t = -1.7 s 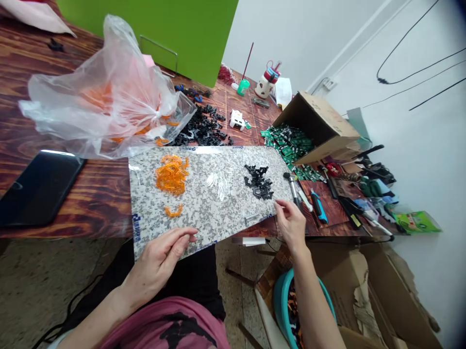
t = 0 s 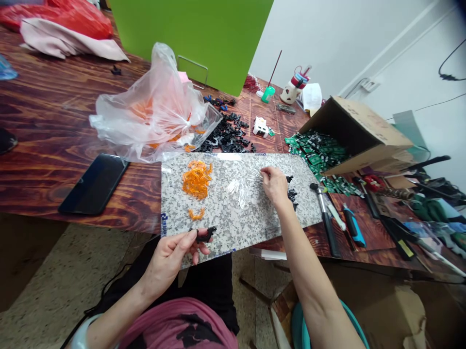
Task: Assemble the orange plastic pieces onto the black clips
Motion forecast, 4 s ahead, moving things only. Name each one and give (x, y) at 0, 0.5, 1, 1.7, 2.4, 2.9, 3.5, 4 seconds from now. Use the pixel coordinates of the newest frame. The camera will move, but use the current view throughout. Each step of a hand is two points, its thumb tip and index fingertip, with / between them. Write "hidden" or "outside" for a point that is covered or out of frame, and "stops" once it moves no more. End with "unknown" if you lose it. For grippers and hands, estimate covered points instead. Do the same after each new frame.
black plastic clip: (207, 235) (206, 231) (200, 227) (200, 228) (202, 231) (207, 236) (208, 236) (212, 238)
left hand: (197, 233)/(209, 233) (196, 231)/(208, 231) (198, 229)/(209, 225) (196, 233)/(207, 242) (199, 235)/(208, 242) (205, 241)/(208, 256) (208, 241)/(205, 261) (209, 236)/(216, 241)
right hand: (263, 173)/(259, 173) (248, 183)/(248, 187) (210, 235)/(205, 232) (202, 242)/(199, 243) (203, 247)/(203, 244) (214, 242)/(220, 247) (213, 244)/(221, 244) (215, 245)/(224, 236)

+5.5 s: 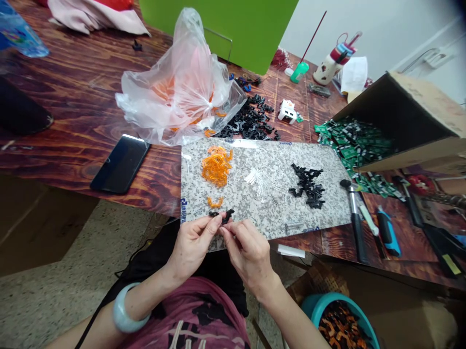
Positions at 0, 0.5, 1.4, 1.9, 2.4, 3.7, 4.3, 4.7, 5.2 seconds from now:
black plastic clip: (223, 216) (223, 217) (227, 226) (231, 228) (232, 216) (226, 226) (221, 211) stops
curved orange plastic piece: (215, 204) (215, 204) (215, 204) (215, 204) (215, 204) (215, 204) (233, 207) (233, 212) (226, 219)
left hand: (221, 222)/(227, 233) (221, 221)/(225, 235) (229, 230)/(227, 248) (228, 225)/(234, 232) (229, 219)/(232, 216) (224, 229)/(225, 244) (219, 217)/(222, 224) (218, 216)/(223, 224) (222, 225)/(225, 225)
right hand: (226, 231)/(222, 235) (227, 232)/(224, 235) (234, 229)/(244, 230) (237, 240)/(238, 227) (237, 232)/(239, 230) (234, 223)/(230, 231) (234, 211)/(235, 212) (239, 208)/(236, 209) (237, 222)/(233, 218)

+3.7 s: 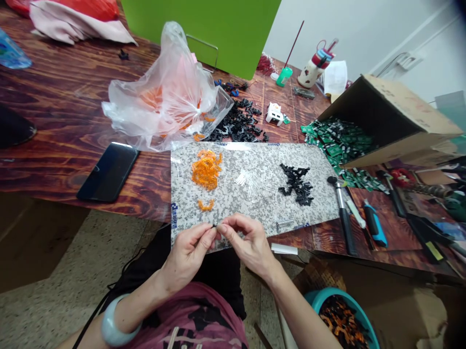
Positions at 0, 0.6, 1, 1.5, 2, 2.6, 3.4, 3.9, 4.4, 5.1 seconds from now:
black plastic clip: (216, 228) (211, 213) (212, 214) (213, 216) (214, 217) (219, 222) (222, 229) (224, 230) stops
curved orange plastic piece: (205, 207) (224, 209) (224, 214) (215, 221) (215, 221) (220, 226) (219, 233) (223, 235) (227, 235) (226, 227)
left hand: (214, 231)/(216, 246) (209, 220)/(213, 227) (208, 219)/(214, 226) (213, 228)/(216, 227) (213, 229)/(217, 232) (214, 232)/(218, 238) (220, 238)/(226, 236) (219, 237)/(224, 246) (217, 240)/(229, 237) (219, 237)/(224, 241)
right hand: (223, 224)/(220, 233) (225, 213)/(226, 213) (230, 210)/(227, 211) (226, 224)/(222, 219) (226, 225)/(222, 220) (224, 230)/(224, 219) (229, 235)/(228, 232) (229, 237)/(226, 231) (229, 242)/(227, 229) (232, 236)/(229, 232)

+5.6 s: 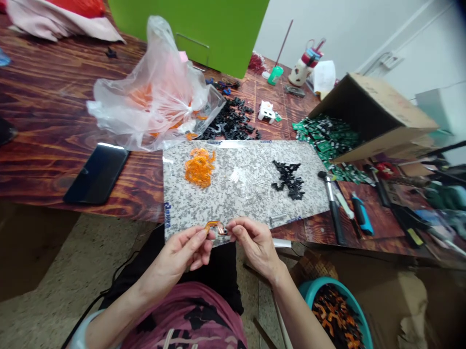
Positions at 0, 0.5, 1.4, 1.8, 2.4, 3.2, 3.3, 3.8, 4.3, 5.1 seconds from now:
black plastic clip: (218, 229) (193, 260) (180, 263) (182, 262) (173, 268) (203, 265) (204, 264) (213, 256) (219, 263) hidden
curved orange plastic piece: (214, 225) (190, 257) (179, 259) (181, 258) (189, 263) (202, 271) (203, 269) (212, 262) (218, 267) hidden
small black-handled mallet: (333, 205) (333, 205) (215, 282) (240, 288) (202, 288) (344, 203) (342, 203) (344, 205) (343, 218) (343, 218)
left hand: (207, 233)/(212, 240) (185, 268)/(187, 260) (179, 271)/(186, 274) (178, 271)/(186, 273) (177, 271)/(186, 278) (189, 279)/(201, 266) (191, 277)/(203, 265) (199, 271)/(210, 258) (207, 273)/(220, 261) (214, 285)/(225, 267)
right hand: (232, 228)/(224, 230) (334, 193)/(336, 192) (226, 287)/(218, 286) (238, 300)/(227, 296) (216, 299)/(205, 298) (339, 205)/(340, 207) (340, 205)/(342, 206) (334, 204)/(340, 202) (222, 286)/(223, 259) (344, 307)/(338, 313)

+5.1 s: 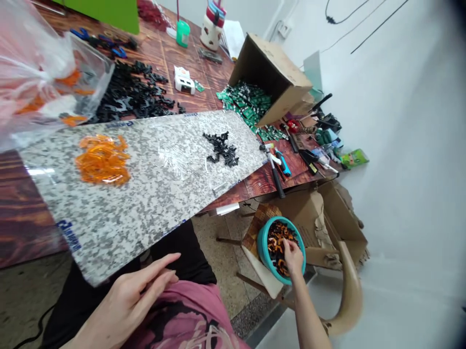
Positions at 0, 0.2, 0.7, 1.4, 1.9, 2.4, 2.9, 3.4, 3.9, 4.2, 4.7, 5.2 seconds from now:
black plastic clip: hidden hidden (217, 157) (147, 223) (113, 232) (96, 232) (103, 233) (105, 234) (102, 236) (107, 238) (117, 248) (114, 243)
left hand: (168, 280)/(179, 256) (167, 279)/(180, 259) (169, 273)/(184, 256) (145, 230)/(165, 231) (100, 239)/(124, 231) (83, 237)/(112, 225) (92, 242)/(126, 231) (99, 242)/(128, 239) (97, 242)/(120, 251) (102, 245)/(123, 252) (118, 255)/(127, 277) (106, 244)/(130, 242)
right hand: (285, 235)/(283, 241) (291, 229)/(290, 233) (217, 162)/(216, 159) (148, 238)/(145, 228) (151, 148)/(161, 152) (133, 172)/(137, 178) (116, 245)/(115, 251) (116, 246)/(119, 253) (112, 251)/(113, 251) (120, 243)/(123, 246) (132, 248)/(134, 243) (127, 252)/(144, 230)

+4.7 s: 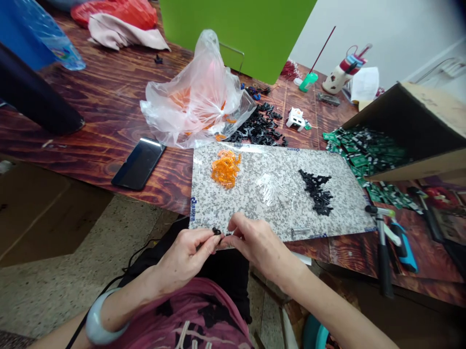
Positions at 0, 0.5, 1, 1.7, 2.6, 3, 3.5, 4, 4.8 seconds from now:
black plastic clip: (218, 233) (221, 229) (221, 229) (223, 215) (222, 224) (226, 217) (225, 217) (228, 225) (228, 221)
curved orange plastic piece: hidden hidden hidden hidden hidden hidden (248, 180) (245, 227) (247, 225)
left hand: (218, 239)/(215, 259) (219, 227)/(225, 233) (218, 227)/(224, 232) (218, 223)/(224, 225) (220, 230)/(221, 247) (221, 218)/(225, 232) (222, 216)/(223, 232) (223, 223)/(223, 242) (226, 230)/(226, 236)
right hand: (225, 239)/(229, 236) (229, 242)/(240, 231) (230, 236)/(230, 224) (236, 221)/(234, 218) (228, 225)/(226, 236) (243, 156)/(243, 154) (251, 172)/(248, 176) (252, 223)/(246, 221) (254, 227)/(253, 225)

